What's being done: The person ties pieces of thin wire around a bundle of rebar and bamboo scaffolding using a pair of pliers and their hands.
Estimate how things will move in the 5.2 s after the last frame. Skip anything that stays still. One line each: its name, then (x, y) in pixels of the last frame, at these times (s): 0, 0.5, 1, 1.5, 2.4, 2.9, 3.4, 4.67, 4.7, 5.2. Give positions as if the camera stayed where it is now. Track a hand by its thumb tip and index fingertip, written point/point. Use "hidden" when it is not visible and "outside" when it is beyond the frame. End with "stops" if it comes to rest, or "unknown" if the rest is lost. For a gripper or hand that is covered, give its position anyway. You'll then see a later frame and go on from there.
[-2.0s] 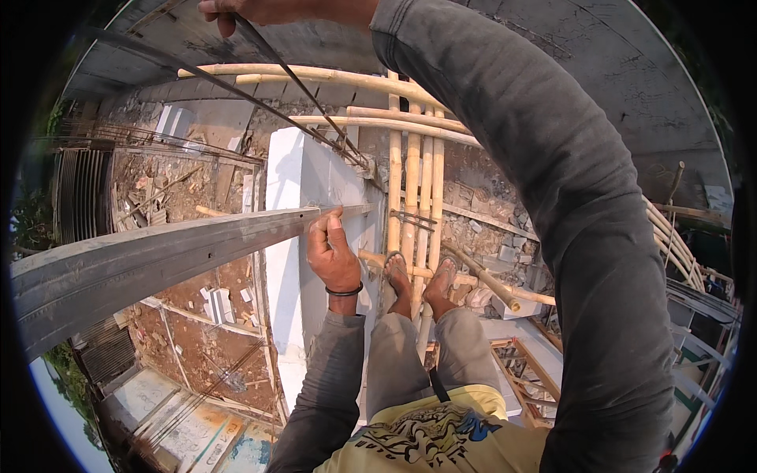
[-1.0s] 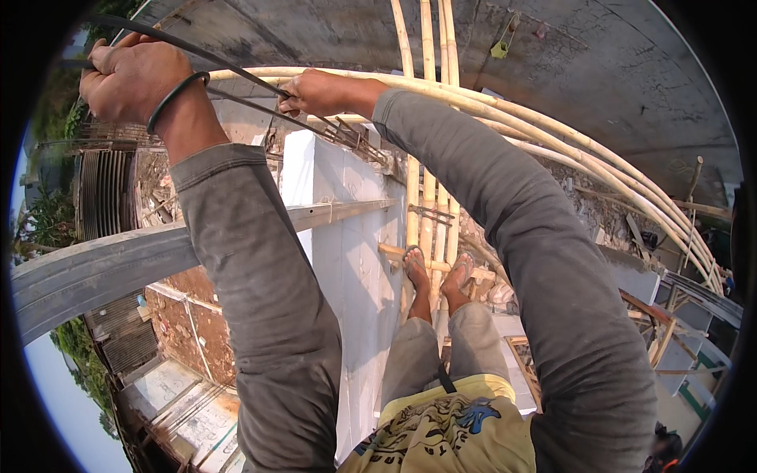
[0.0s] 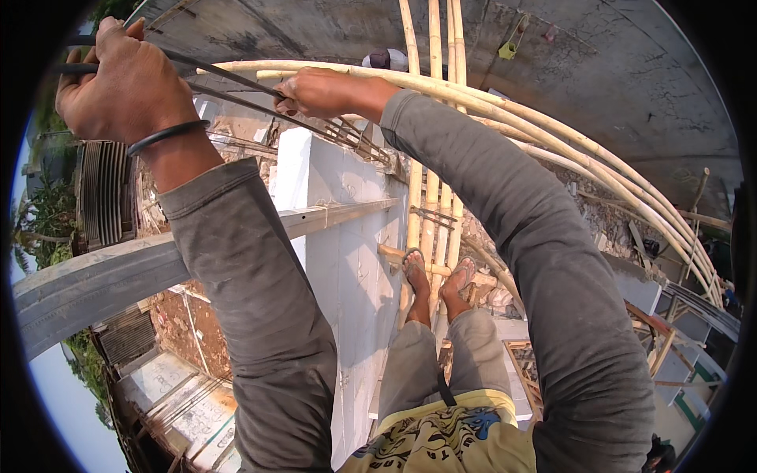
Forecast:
long dark rebar rods: (246, 92) (248, 96) (271, 108) (256, 96) (314, 113) (331, 117) (343, 130) (320, 108) stops
left hand: (108, 24)/(99, 44) (138, 25)/(104, 53) (187, 47)/(161, 63) (318, 161)/(290, 146) (380, 141)/(363, 140) (377, 156)/(364, 151) (368, 138)/(364, 139) (379, 150)/(366, 147) (382, 153)/(369, 148) (380, 135)/(362, 135)
right hand: (279, 109)/(287, 104) (281, 107)/(282, 105) (280, 112)/(289, 106) (289, 113)/(297, 104) (283, 84)/(286, 77) unknown

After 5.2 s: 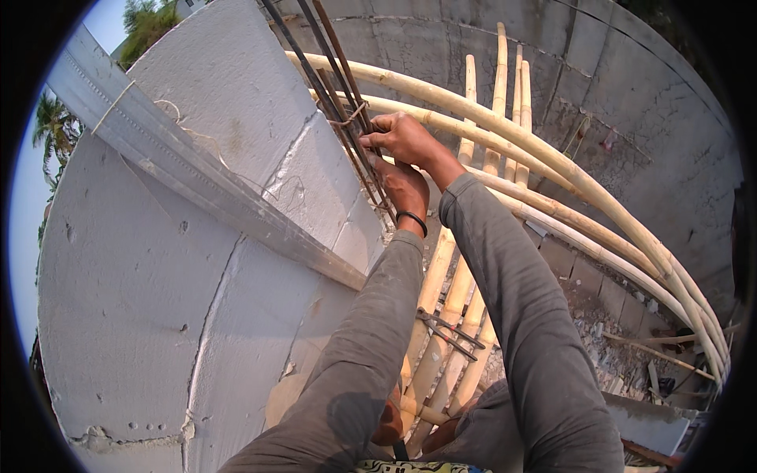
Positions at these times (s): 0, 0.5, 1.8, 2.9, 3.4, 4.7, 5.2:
thin tie wire: hidden (434, 159) (432, 140) (400, 127) (367, 69) (355, 90) (364, 98)
long dark rebar rods: (325, 80) (326, 72) (326, 71) (321, 68) (332, 66) (333, 70) (339, 73)
left hand: (401, 155)/(372, 150) (392, 150)/(374, 148) (389, 129)/(374, 122) (399, 136)/(393, 125) (410, 149)/(362, 126) (386, 140)/(361, 127) (392, 143)/(368, 125)
right hand: (364, 141)/(368, 136) (415, 117)/(406, 116) (430, 123)/(420, 118) (411, 131)/(406, 130) (380, 58)/(376, 60) (359, 80)/(358, 81) (369, 83)/(366, 79)

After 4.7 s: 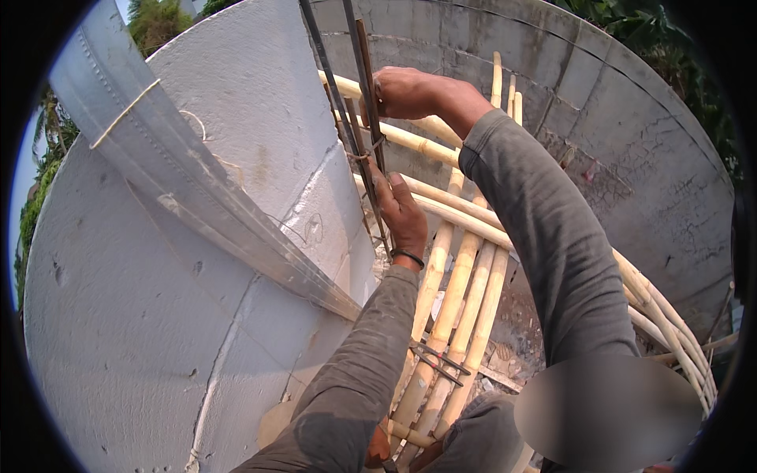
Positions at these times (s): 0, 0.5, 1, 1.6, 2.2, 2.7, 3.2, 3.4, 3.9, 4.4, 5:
pliers with black and red handles: (439, 361) (439, 361) (439, 361) (439, 361) (439, 361) (439, 361) (439, 361) (439, 361) (439, 361) (426, 353) (489, 248)
thin tie wire: (369, 118) (379, 129) (388, 137) (388, 136) (389, 135) (397, 134) (393, 138) (392, 132) (437, 156) (452, 160) (452, 160)
long dark rebar rods: (350, 95) (355, 99) (351, 96) (351, 100) (357, 100) (357, 96) (359, 100) (360, 98) (363, 113) (370, 197) (359, 108)
left hand: (397, 175)/(370, 157) (403, 179)/(378, 157) (405, 178)/(388, 160) (402, 171)/(374, 151) (391, 143)/(367, 135) (390, 141)/(374, 136) (388, 140)/(376, 136) (388, 140)/(378, 136) (383, 141)/(384, 139) (395, 150)/(381, 133) (395, 158)/(377, 140)
right hand: (374, 109)/(372, 109) (385, 114)/(382, 108) (387, 168)/(400, 134) (399, 143)/(395, 129) (404, 131)/(399, 126) (407, 133)/(407, 131) (403, 134)/(405, 128) (401, 135)/(399, 130) (404, 120)/(399, 129) (441, 370)/(439, 348) (486, 269)/(483, 266)

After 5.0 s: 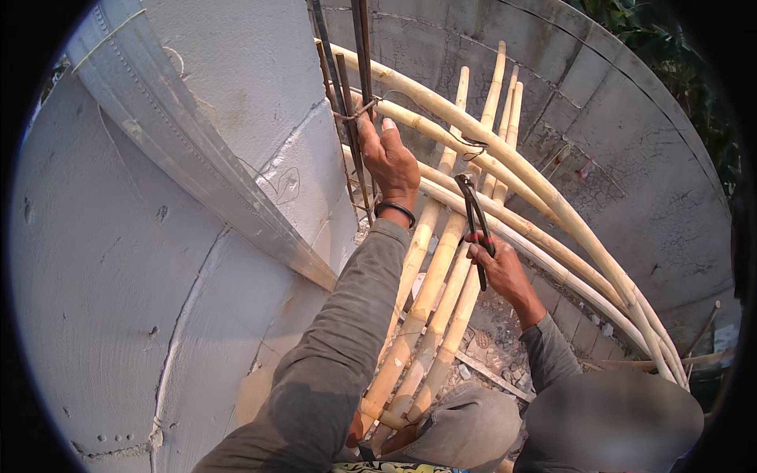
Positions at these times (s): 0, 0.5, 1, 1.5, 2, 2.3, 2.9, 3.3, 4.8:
pliers with black and red handles: (477, 222) (332, 54) (316, 77) (307, 124) (279, 142) (243, 106) (260, 138) (221, 144) (358, 163)
thin tie wire: (444, 128) (444, 128) (444, 128) (428, 79) (432, 86) (408, 78) (384, 106) (434, 191) (445, 204)
left hand: (384, 123)/(369, 105) (390, 123)/(372, 107) (394, 124)/(373, 105) (393, 123)/(373, 107) (394, 122)/(372, 104) (394, 125)/(375, 108) (409, 135)/(377, 125) (421, 102)/(440, 113) (427, 113)/(422, 129)
right hand: (472, 248)/(468, 245) (489, 83)/(462, 50) (482, 90)/(456, 52) (460, 163)/(470, 163) (454, 173)/(457, 147) (479, 116)/(462, 77) (450, 152)/(453, 166) (447, 154)/(451, 170) (447, 185)/(447, 177)

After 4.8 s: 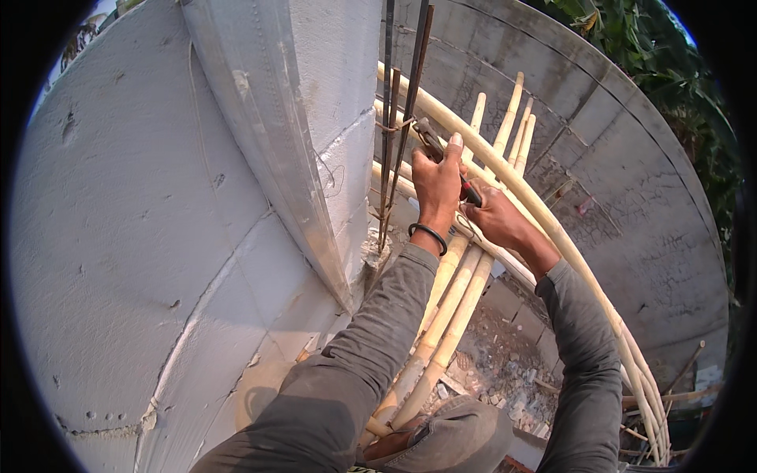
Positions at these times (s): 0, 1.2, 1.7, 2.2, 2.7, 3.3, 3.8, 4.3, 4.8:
pliers with black and red handles: (455, 174) (477, 131) (462, 148) (462, 152) (467, 144) (471, 157) (448, 187) (454, 179) (444, 190)
thin tie wire: (461, 222) (447, 117) (446, 126) (449, 120) (453, 123) (429, 121) (419, 124) hidden hidden
left hand: (457, 136)/(449, 150) (463, 109)/(470, 114) (464, 123)/(469, 129) (458, 126)/(471, 127) (463, 124)/(466, 114) (460, 114)/(469, 137) (439, 129)/(451, 151) (451, 128)/(454, 153) (439, 121)/(440, 140)
right hand: (464, 205)/(464, 197) (514, 146)/(515, 108) (482, 170)/(489, 170) (483, 174)/(487, 165) (494, 161)/(497, 141) (486, 191)/(497, 165) (456, 205)/(445, 227) (459, 219)/(470, 216) (438, 223)/(452, 212)

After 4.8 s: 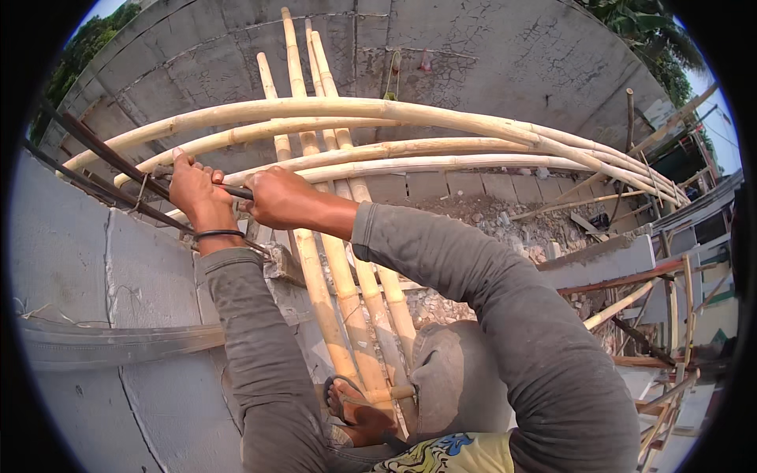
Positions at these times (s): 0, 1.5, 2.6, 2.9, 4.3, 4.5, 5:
pliers with black and red handles: (231, 189) (215, 192) (268, 213) (318, 262) (299, 286) (308, 288) (314, 294)
left hand: (177, 145)/(192, 157) (167, 212)/(161, 216) (233, 208)/(234, 217) (299, 231)/(304, 242) (273, 243)/(278, 248) (280, 246)/(284, 250) (280, 261)/(288, 263)
right hand: (248, 220)/(257, 196) (215, 222)/(216, 228) (270, 230)/(271, 238) (312, 270)/(321, 276) (332, 261)/(333, 262) (328, 257)/(330, 260) (323, 271)/(316, 267)

